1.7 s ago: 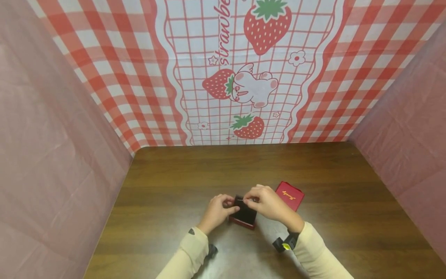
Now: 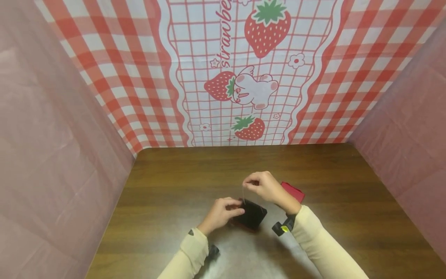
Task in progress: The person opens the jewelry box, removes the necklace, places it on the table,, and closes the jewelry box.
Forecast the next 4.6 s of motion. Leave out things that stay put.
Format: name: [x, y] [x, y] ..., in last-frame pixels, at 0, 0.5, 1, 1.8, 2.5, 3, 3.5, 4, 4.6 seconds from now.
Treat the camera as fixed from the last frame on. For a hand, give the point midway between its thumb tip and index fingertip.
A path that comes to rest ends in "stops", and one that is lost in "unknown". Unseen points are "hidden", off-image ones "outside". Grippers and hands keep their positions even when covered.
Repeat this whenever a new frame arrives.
thin chain necklace with pendant: [245, 195] [257, 199] [260, 194] [264, 182] [270, 180] [274, 176] [288, 162] [280, 169] [281, 168]
black foam insert: [252, 214] [256, 217] [252, 215] [244, 207] [240, 215] [234, 217] [238, 211] [246, 211] [247, 214]
left hand: [248, 207] [251, 212] [247, 208] [239, 206] [235, 210] [232, 210] [233, 207] [242, 206] [245, 208]
right hand: [247, 186] [252, 178] [257, 174] [272, 162] [283, 151] [296, 142] [295, 145] [282, 156] [285, 154]

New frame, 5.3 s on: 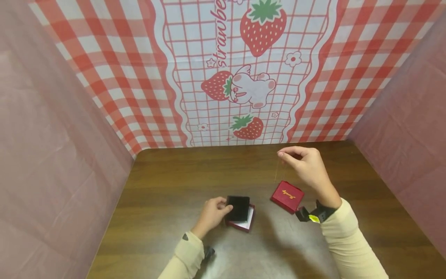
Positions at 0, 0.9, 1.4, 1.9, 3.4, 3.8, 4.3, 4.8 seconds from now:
thin chain necklace with pendant: [278, 168] [274, 170] [275, 171] [266, 163] [261, 187] [263, 189] stops
right hand: [282, 155] [279, 157] [279, 157] [273, 145] [269, 202] [272, 210] [272, 216] [272, 218]

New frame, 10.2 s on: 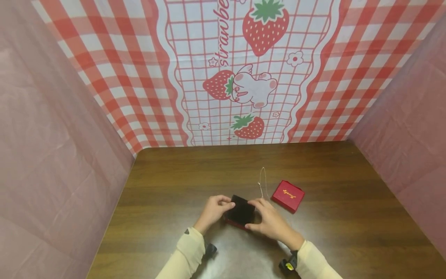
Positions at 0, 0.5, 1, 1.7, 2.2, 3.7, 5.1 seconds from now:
left hand: [237, 203] [237, 203] [237, 206] [237, 206] [238, 205] [242, 212] [241, 213]

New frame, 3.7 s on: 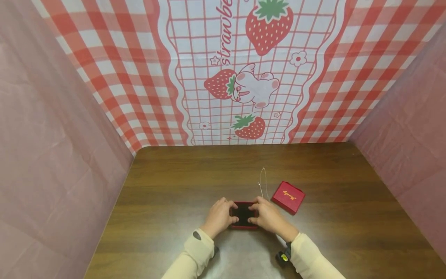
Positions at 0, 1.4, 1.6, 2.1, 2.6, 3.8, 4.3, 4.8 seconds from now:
right hand: [253, 215] [249, 213] [249, 213] [250, 210] [253, 204] [271, 191] [283, 190] [289, 195]

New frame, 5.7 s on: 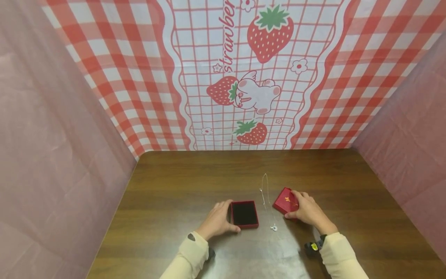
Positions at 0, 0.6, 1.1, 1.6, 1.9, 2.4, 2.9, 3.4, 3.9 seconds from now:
red box lid with gold lettering: [287, 202] [286, 200] [284, 198] [276, 200] [269, 201] [258, 204] [251, 207] [247, 209] [245, 211]
right hand: [292, 203] [291, 201] [288, 199] [279, 200] [273, 202] [261, 205] [254, 209] [250, 211] [248, 211]

